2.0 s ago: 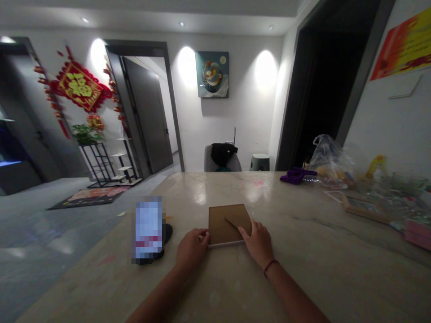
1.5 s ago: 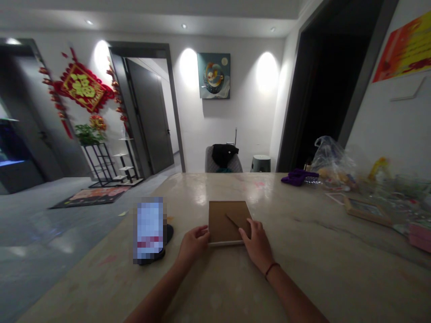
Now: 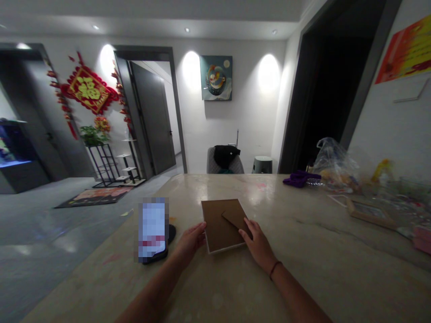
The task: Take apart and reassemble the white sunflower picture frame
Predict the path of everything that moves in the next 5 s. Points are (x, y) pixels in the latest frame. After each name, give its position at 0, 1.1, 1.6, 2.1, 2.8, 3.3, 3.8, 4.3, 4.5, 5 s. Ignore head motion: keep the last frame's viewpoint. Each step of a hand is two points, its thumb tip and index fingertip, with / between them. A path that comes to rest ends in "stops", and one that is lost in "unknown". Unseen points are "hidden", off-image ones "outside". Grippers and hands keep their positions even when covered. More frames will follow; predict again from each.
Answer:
brown backing board with stand: (226, 224) (225, 222) (224, 224) (214, 228) (263, 213) (268, 230) stops
white picture frame: (226, 227) (224, 231) (224, 233) (226, 235) (229, 236) (224, 232) stops
sunflower print: hidden (216, 242) (219, 247) (237, 218) (229, 234) (224, 230) (222, 228) (224, 229) (225, 229) (232, 219)
left hand: (207, 224)/(212, 224) (210, 221)/(221, 225) (210, 229)/(212, 232) (210, 235)/(211, 234) (210, 233)/(213, 236) (205, 231)/(208, 232) (206, 222)/(212, 226) (210, 225)/(214, 226) (214, 229)/(214, 226) (216, 241)/(211, 227)
right hand: (242, 230)/(243, 218) (241, 229)/(241, 222) (241, 229)/(240, 223) (232, 233)/(230, 224) (275, 217)/(275, 214) (279, 232)/(274, 229) (229, 247)/(236, 229) (228, 247)/(235, 231) (226, 251)/(235, 231) (240, 227)/(237, 235)

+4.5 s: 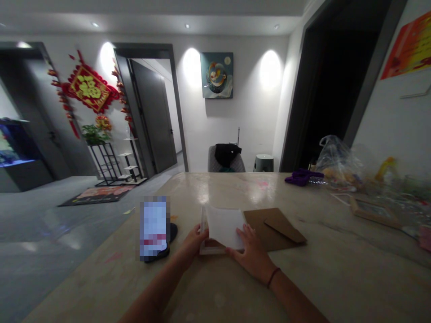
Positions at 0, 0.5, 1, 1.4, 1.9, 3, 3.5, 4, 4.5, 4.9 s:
brown backing board with stand: (273, 229) (273, 229) (273, 229) (273, 229) (273, 229) (273, 229) (273, 229) (274, 230) (251, 229) (246, 233)
white picture frame: (223, 231) (224, 232) (223, 229) (223, 230) (223, 230) (229, 234) stops
sunflower print: (226, 228) (233, 218) (252, 206) (233, 213) (226, 220) (228, 231) (228, 231) (231, 231) (223, 232) (217, 233)
left hand: (215, 228)/(215, 225) (217, 240)/(212, 226) (209, 226)/(199, 216) (216, 226)/(217, 230) (206, 220)/(207, 220) (208, 237)/(204, 239) (210, 238)/(209, 233) (216, 239)/(213, 233) (213, 229)/(214, 237) (210, 236)/(212, 234)
right hand: (227, 250)/(237, 230) (242, 226)/(238, 234) (267, 211)/(263, 211) (251, 219)/(247, 217) (251, 220)/(251, 220) (247, 229)/(245, 224) (245, 231)/(245, 223) (279, 226)/(278, 222) (257, 226)/(256, 224) (256, 228)/(262, 223)

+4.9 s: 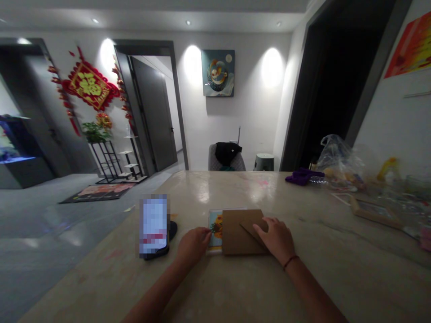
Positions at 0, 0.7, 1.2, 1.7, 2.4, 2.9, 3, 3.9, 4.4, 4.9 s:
brown backing board with stand: (246, 231) (241, 228) (237, 228) (232, 228) (234, 228) (234, 227) (234, 228) (233, 223) (231, 215) (232, 216)
white picture frame: (231, 231) (233, 231) (236, 230) (232, 230) (233, 229) (234, 229) (233, 230) (233, 225) (231, 217) (232, 217)
left hand: (210, 234)/(212, 232) (211, 238)/(213, 234) (216, 238)/(215, 230) (223, 242)/(217, 228) (228, 248)/(219, 226) (228, 248)/(219, 227) (227, 249)/(218, 228) (216, 245)/(219, 237) (215, 233)/(217, 222) (204, 232)/(198, 207)
right hand: (256, 226)/(262, 222) (255, 223)/(259, 215) (250, 223)/(252, 215) (241, 231)/(247, 219) (236, 237)/(246, 219) (237, 237)/(245, 220) (238, 237)/(248, 219) (244, 243)/(243, 230) (245, 232)/(244, 216) (268, 232)/(268, 206)

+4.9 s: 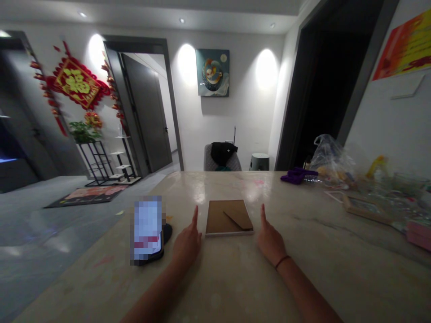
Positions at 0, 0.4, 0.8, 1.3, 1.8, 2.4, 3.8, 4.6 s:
brown backing board with stand: (228, 216) (229, 215) (236, 209) hidden hidden hidden hidden hidden
white picture frame: (228, 218) (229, 218) (238, 211) (225, 218) (228, 225) (227, 217) stops
left hand: (199, 233)/(194, 208) (210, 234)/(207, 238) (218, 246)/(228, 248) (200, 216)/(209, 216) (208, 239)/(206, 225) (209, 234)/(205, 219) (208, 241)/(219, 229) (216, 244)/(220, 234)
right hand: (264, 231)/(264, 205) (253, 224)/(249, 227) (243, 221)/(249, 210) (235, 236)/(223, 225) (247, 227)/(247, 216) (247, 228)/(248, 223) (246, 218)/(240, 223) (247, 219)/(243, 221)

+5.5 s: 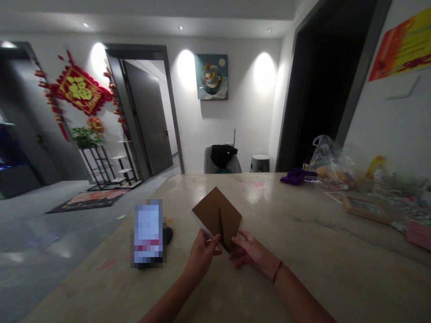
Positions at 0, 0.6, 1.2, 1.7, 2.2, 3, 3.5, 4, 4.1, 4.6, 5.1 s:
brown backing board with stand: (218, 218) hidden hidden hidden hidden (219, 209) (222, 220) (233, 226) (234, 229) (233, 234) (235, 232)
white picture frame: (216, 221) (225, 225) (226, 222) (226, 222) (227, 208) (216, 206) (221, 222) (233, 228) (234, 231) (232, 236) (235, 234)
sunflower print: hidden (225, 224) (226, 221) (226, 221) (227, 208) hidden hidden hidden hidden hidden hidden
left hand: (219, 235)/(215, 230) (222, 247)/(226, 240) (197, 220)/(199, 246) (200, 226)/(202, 236) (208, 235)/(203, 219) (216, 235)/(216, 230) (210, 225)/(214, 230) (213, 232)/(215, 232) (214, 234)/(216, 236) (214, 243)/(215, 251) (215, 240)/(213, 230)
right hand: (231, 237)/(233, 230) (241, 235)/(242, 227) (258, 214)/(255, 235) (246, 226)/(250, 237) (245, 229)/(245, 219) (246, 221)/(243, 223) (244, 229)/(245, 220) (256, 225)/(254, 215) (257, 225)/(254, 215) stops

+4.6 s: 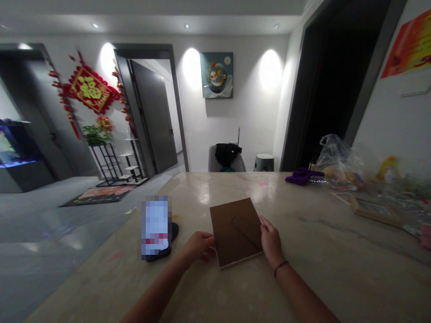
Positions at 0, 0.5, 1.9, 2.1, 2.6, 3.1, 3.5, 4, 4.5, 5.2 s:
brown backing board with stand: (237, 231) (240, 229) (239, 227) (240, 228) (243, 220) (242, 220) (236, 225) (233, 228) (222, 225) (215, 221)
white picture frame: (237, 232) (240, 231) (239, 229) (240, 230) (243, 221) (242, 221) (236, 227) (238, 230) (247, 224) (256, 223)
left hand: (219, 239)/(220, 247) (220, 236)/(217, 227) (220, 230)/(221, 233) (222, 236)/(222, 233) (225, 252)/(224, 229) (224, 243)/(225, 228) (214, 227)/(217, 230) (214, 224)/(210, 233) (203, 221)/(204, 227) (195, 219)/(198, 224)
right hand: (261, 224)/(257, 215) (264, 225)/(260, 215) (264, 223)/(260, 214) (264, 224)/(260, 214) (267, 223)/(265, 213) (266, 223)/(264, 213) (259, 224)/(256, 215) (259, 224)/(256, 215) (266, 223)/(262, 214) (279, 222)/(274, 215)

